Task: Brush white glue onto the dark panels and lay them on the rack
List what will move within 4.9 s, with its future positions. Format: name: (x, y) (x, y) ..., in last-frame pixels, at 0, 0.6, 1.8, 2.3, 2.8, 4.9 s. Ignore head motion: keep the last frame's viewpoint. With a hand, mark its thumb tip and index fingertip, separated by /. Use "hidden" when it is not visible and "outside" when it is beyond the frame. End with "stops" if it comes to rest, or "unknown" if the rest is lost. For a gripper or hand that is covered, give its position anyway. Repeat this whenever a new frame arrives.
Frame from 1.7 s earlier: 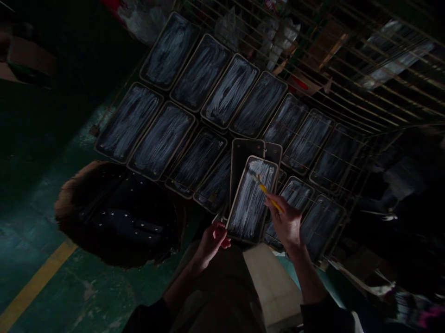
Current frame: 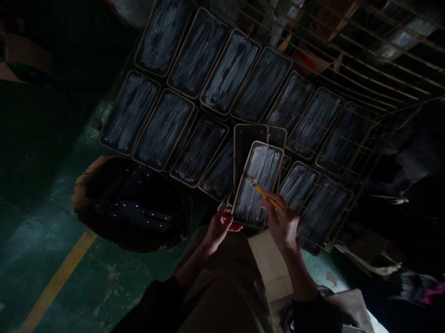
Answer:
yellow-handled glue brush: (264, 194) (323, 231) (396, 295) outside outside (299, 252)
dark rectangular panel with tan edging: (258, 184) (261, 188) (300, 216) (336, 234) (386, 257) (196, 150)
right hand: (270, 205)/(267, 198) (317, 238)/(313, 227) (352, 291)/(353, 272) unknown

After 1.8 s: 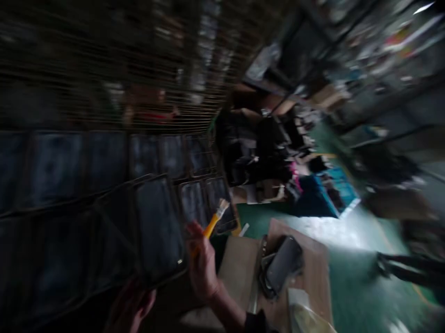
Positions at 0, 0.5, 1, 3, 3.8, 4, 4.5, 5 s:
yellow-handled glue brush: (211, 225) (234, 238) (261, 254) (171, 251) (186, 227) (189, 224) (184, 207) (152, 188)
dark rectangular panel with tan edging: (160, 229) (176, 222) (194, 215) (56, 255) stops
dark rectangular panel with tan edging: (120, 236) (120, 236) (120, 236) (120, 236) (138, 218) (137, 216) (146, 217) (148, 218)

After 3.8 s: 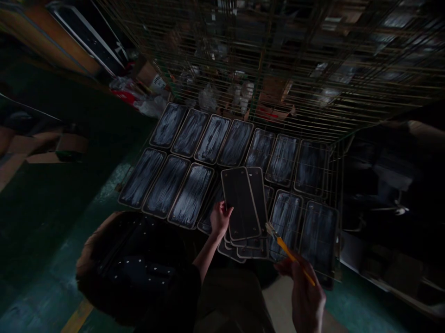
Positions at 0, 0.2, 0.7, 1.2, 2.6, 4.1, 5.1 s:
yellow-handled glue brush: (286, 250) (291, 249) (293, 227) (266, 187) (253, 205) (246, 183) (251, 214)
dark rectangular panel with tan edging: (241, 203) (243, 202) (249, 207) (245, 206) (242, 207) stops
left hand: (232, 206)/(228, 204) (230, 205)/(228, 204) (235, 209)/(230, 205) (235, 241)/(229, 243) (233, 237)/(231, 246) stops
right hand: (295, 264)/(290, 253) (301, 262)/(296, 251) (301, 238)/(295, 228) (265, 190)/(262, 183) (253, 212)/(249, 207) (249, 188)/(246, 185) (257, 221)/(253, 216)

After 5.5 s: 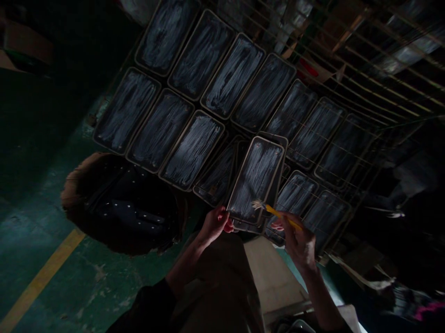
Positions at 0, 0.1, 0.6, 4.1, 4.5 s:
yellow-handled glue brush: (276, 214) (274, 221) (298, 165) hidden (390, 262)
dark rectangular panel with tan edging: (256, 180) (256, 180) (254, 184) (363, 158) (363, 158)
left hand: (232, 212)/(228, 218) (232, 211)/(228, 217) (233, 211)/(230, 217) (290, 148)/(287, 148) (288, 146)/(287, 145)
right hand: (284, 224)/(277, 218) (283, 228)/(277, 222) (301, 173)/(297, 166) unknown

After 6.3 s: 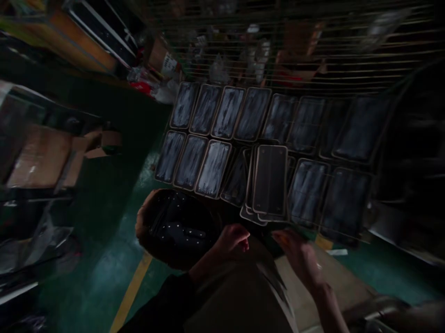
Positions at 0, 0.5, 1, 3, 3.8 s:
yellow-handled glue brush: (283, 239) (339, 308) (356, 319) outside outside
left hand: (250, 233)/(247, 237) (329, 293)/(314, 289) (345, 302)/(330, 301) (308, 309)/(290, 287) (311, 318)/(291, 295)
right hand: (280, 239)/(276, 235) (331, 298)/(320, 290) (347, 309)/(334, 301) outside outside

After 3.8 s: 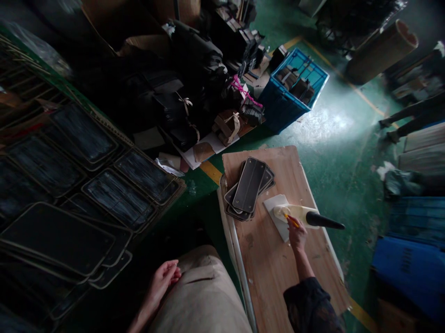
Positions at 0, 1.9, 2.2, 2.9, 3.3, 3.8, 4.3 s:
yellow-handled glue brush: (291, 220) hidden hidden outside outside (32, 260) outside
left hand: (178, 262)/(178, 262) (93, 273)/(102, 276) (66, 273)/(80, 276) (45, 283)/(75, 278) stops

